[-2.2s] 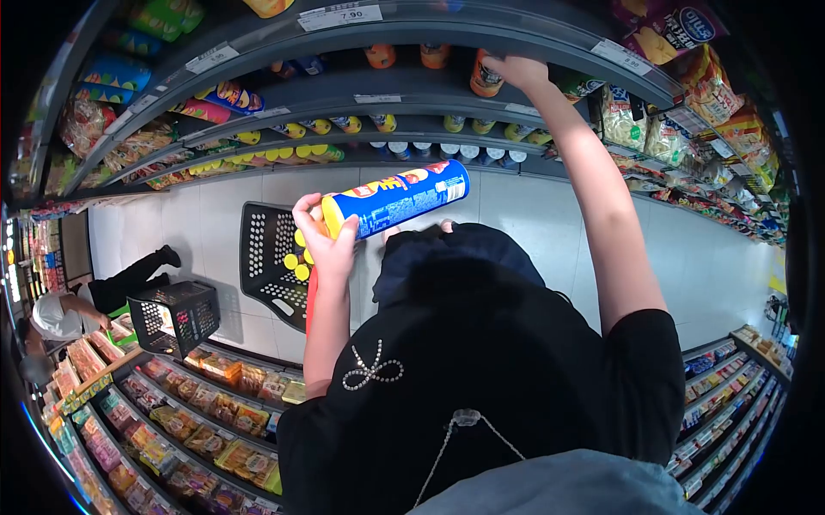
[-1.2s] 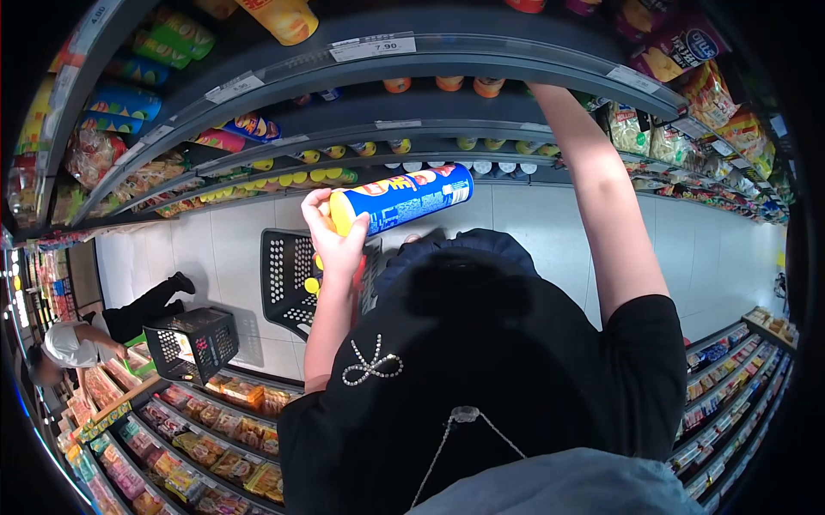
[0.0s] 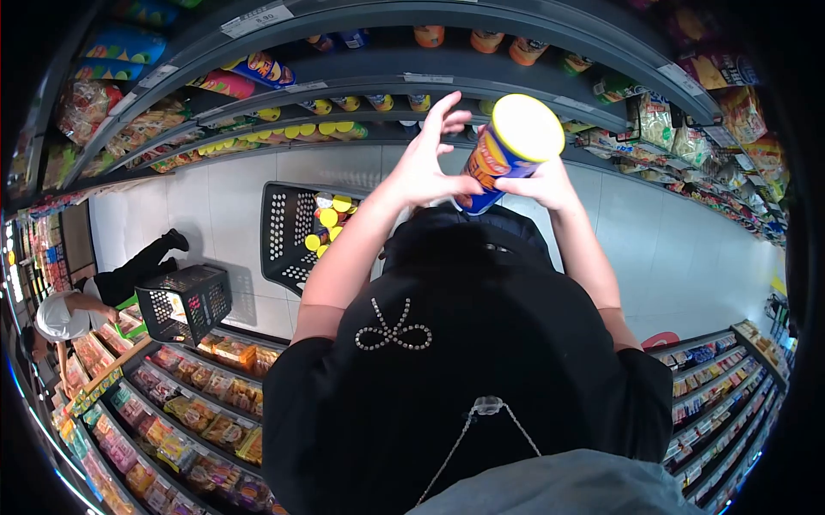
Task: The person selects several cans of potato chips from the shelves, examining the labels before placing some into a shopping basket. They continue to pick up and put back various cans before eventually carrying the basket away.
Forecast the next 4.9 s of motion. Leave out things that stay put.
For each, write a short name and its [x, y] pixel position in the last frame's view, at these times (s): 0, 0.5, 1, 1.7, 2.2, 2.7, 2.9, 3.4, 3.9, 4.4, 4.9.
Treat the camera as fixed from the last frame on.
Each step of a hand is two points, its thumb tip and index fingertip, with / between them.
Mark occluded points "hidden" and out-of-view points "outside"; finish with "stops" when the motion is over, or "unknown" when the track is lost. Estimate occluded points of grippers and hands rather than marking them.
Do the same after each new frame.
tall blue chip can with yellow lid: [508, 153] [494, 145] [405, 108] [374, 41] [384, 45] [367, 46] stops
black shopping basket with red handle: [312, 238] [312, 238] [312, 238] [312, 246] [313, 243] [312, 246] [314, 245] [318, 245] [320, 235] [329, 228] [329, 226]
left hand: [484, 194]/[455, 94] [468, 217]/[489, 157] [400, 162]/[364, 129] [393, 229]/[377, 209] [389, 227]/[374, 209] [390, 225]/[374, 207] [386, 230]/[365, 213] [376, 269]/[366, 279] [376, 253]/[365, 257] [394, 246]/[381, 244] [359, 254]/[350, 255]
right hand: [496, 184]/[494, 127] [530, 159]/[529, 72] [411, 140]/[394, 67] [359, 48]/[366, 16] [361, 33]/[371, 10] [352, 59]/[363, 25] [381, 120]/[372, 88] [442, 179]/[442, 158] [430, 205]/[424, 183] [401, 241]/[369, 229] [392, 241]/[375, 234]

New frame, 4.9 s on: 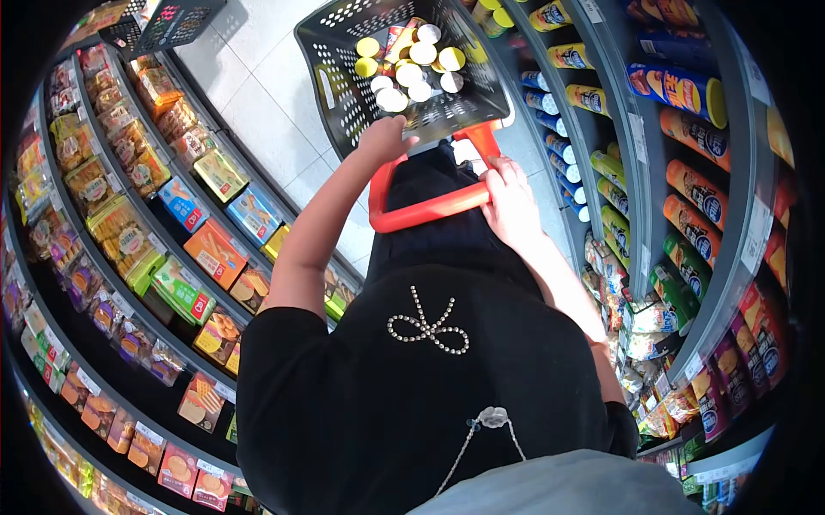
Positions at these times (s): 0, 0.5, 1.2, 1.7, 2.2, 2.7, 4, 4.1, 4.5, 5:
short red chip can with yellow lid: hidden [408, 73] [415, 48] [420, 54] [407, 48] [476, 62] [671, 341] [676, 334] [684, 294] [681, 274]
short yellow chip can: hidden [434, 32] [434, 44] [439, 48] [442, 31] [653, 183] hidden hidden hidden hidden
black shopping basket with red handle: [404, 73] [402, 47] stops
left hand: [414, 140]/[401, 127] [390, 104]/[378, 96] [424, 62]/[422, 39] [421, 62]/[425, 44] [409, 69]/[395, 40] [466, 88]/[447, 35] [696, 366]/[728, 314] [711, 353]/[731, 316] [725, 303]/[738, 275] [727, 272]/[732, 260]
right hand: [487, 197]/[487, 177] [501, 145]/[501, 116] [443, 61]/[438, 47] [442, 61]/[442, 52] [456, 78]/[451, 41] [601, 199]/[648, 180] unknown

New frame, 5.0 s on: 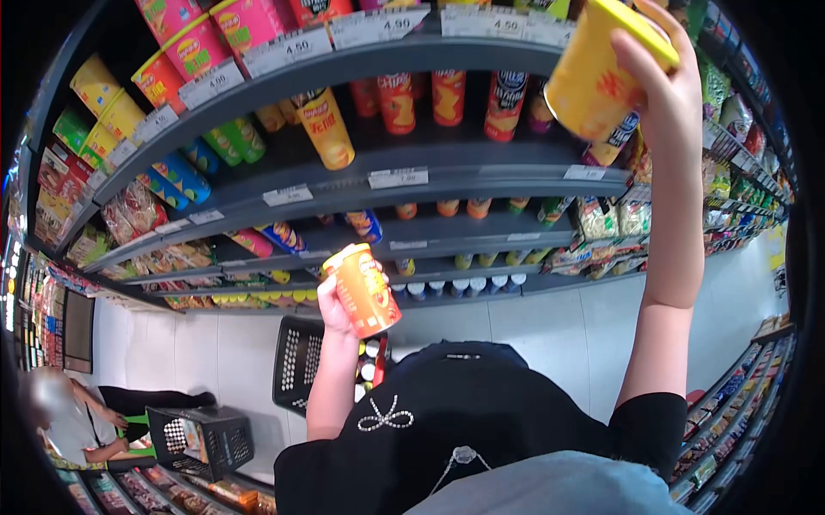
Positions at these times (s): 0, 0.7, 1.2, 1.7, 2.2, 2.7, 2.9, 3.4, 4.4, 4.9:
short red chip can with yellow lid: [363, 291] [389, 267] [439, 260] [448, 226] outside outside outside [550, 30] outside outside
short yellow chip can: [608, 72] [551, 282] [546, 289] [560, 293] [571, 300] [582, 307] [584, 310] [574, 306] [528, 309] [523, 314]
left hand: [333, 274]/[359, 246] [360, 247]/[395, 236] [420, 253]/[447, 226] [439, 231]/[455, 188] outside unknown
right hand: [620, 30]/[636, 3] [563, 274]/[571, 231] [552, 286]/[566, 239] [562, 290]/[577, 247] [572, 297]/[586, 255] [583, 303]/[598, 263] [585, 305]/[600, 265] [575, 302]/[590, 259] [527, 306]/[540, 260] [522, 310]/[536, 266]

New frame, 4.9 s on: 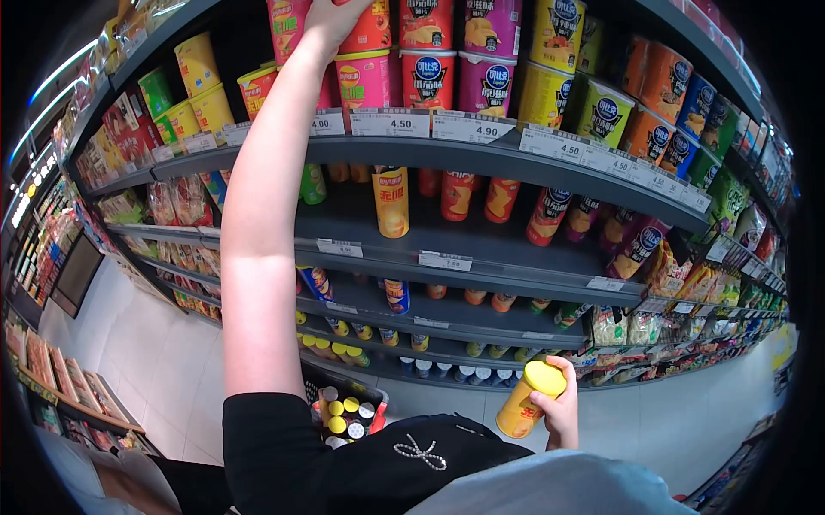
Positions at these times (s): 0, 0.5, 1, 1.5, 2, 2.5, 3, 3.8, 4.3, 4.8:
short red chip can with yellow lid: [365, 23] [366, 12] [365, 11] [359, 4] [299, 51] [306, 300] [185, 157] [233, 54] [250, 45] [249, 48]
short yellow chip can: [530, 399] [530, 400] [530, 403] [530, 405] [531, 407] [518, 397] [492, 395] [495, 396] [499, 388] [496, 387]
left hand: outside [391, 22]/[329, 4] [394, 30]/[331, 13] [378, 19]/[343, 9] [315, 79]/[285, 46] [317, 328]/[299, 284] [211, 166]/[192, 138] [253, 48]/[248, 35] [263, 48]/[256, 43] [261, 50]/[258, 47]

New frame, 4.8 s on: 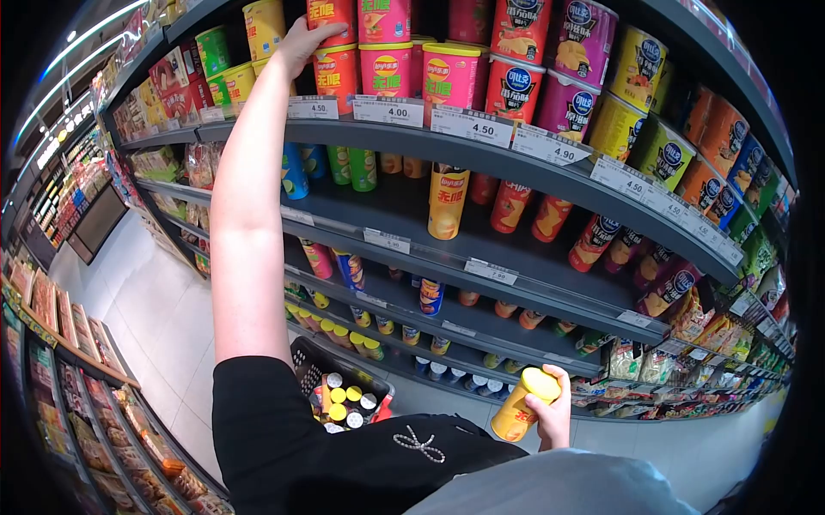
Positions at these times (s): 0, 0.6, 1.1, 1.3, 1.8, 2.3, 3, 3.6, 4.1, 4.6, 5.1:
short yellow chip can: [525, 404] [527, 358] [491, 338] [471, 330] [474, 345] [530, 338] [614, 356] [592, 364] [572, 362] [617, 368] [598, 354]
black shopping basket with red handle: [338, 388] [338, 388] [338, 388] [338, 388] [338, 388] [338, 388] [341, 405] [332, 401] [331, 401] [341, 404] [328, 397]
left hand: [342, 25]/[336, 22] [456, 349]/[447, 286] [482, 385]/[483, 332] [465, 373]/[480, 327] [464, 388]/[462, 339] [453, 392]/[449, 359] [403, 423]/[399, 406] stops
right hand: [524, 398]/[546, 368] [529, 362]/[545, 314] [493, 326]/[506, 282] [503, 342]/[510, 290] [459, 380]/[480, 327] [507, 366]/[534, 322] [590, 373]/[618, 340] [577, 385]/[599, 354] [566, 382]/[583, 352] [613, 372]/[623, 356] [595, 367]/[606, 347]

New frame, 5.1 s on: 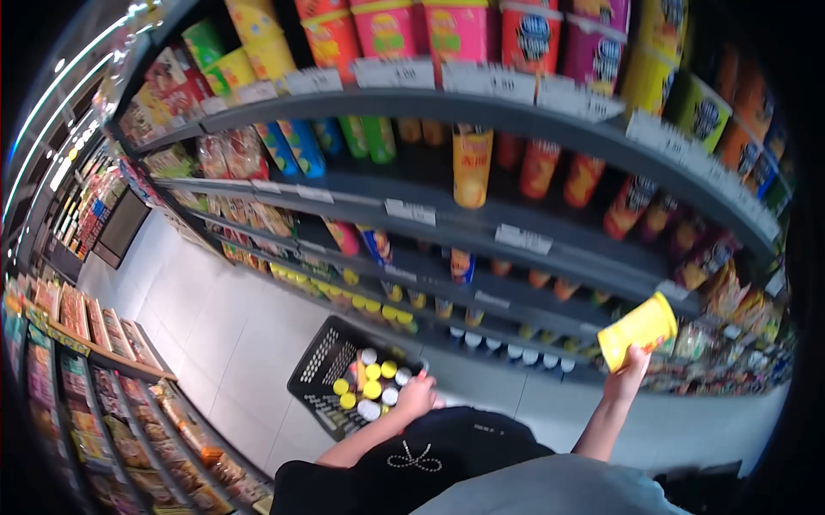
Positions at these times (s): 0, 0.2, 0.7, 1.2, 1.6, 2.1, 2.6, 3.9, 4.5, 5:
short yellow chip can: [637, 331] [628, 321] [618, 307] [505, 252] [307, 163] [195, 45] [245, 18] hidden [200, 54] hidden
black shopping basket with red handle: [357, 379] [353, 381] [345, 387] [338, 392] [311, 381] [284, 362] [273, 358] [279, 356] [279, 359] [293, 359]
left hand: [436, 396]/[433, 385] [436, 395]/[433, 384] [432, 397]/[429, 384] [406, 424]/[395, 415] [373, 408]/[366, 406] [346, 389]/[340, 385] [347, 390]/[339, 388] [346, 389]/[340, 388] [346, 389]/[342, 385] [346, 403]/[336, 398]
right hand: [634, 346]/[645, 323] [627, 336]/[635, 314] [617, 325]/[621, 298] [497, 296]/[496, 236] [278, 204]/[287, 145] [165, 69]/[193, 32] [217, 40]/[253, 6] [200, 54]/[231, 8] [320, 353]/[303, 314] [355, 378]/[353, 376]

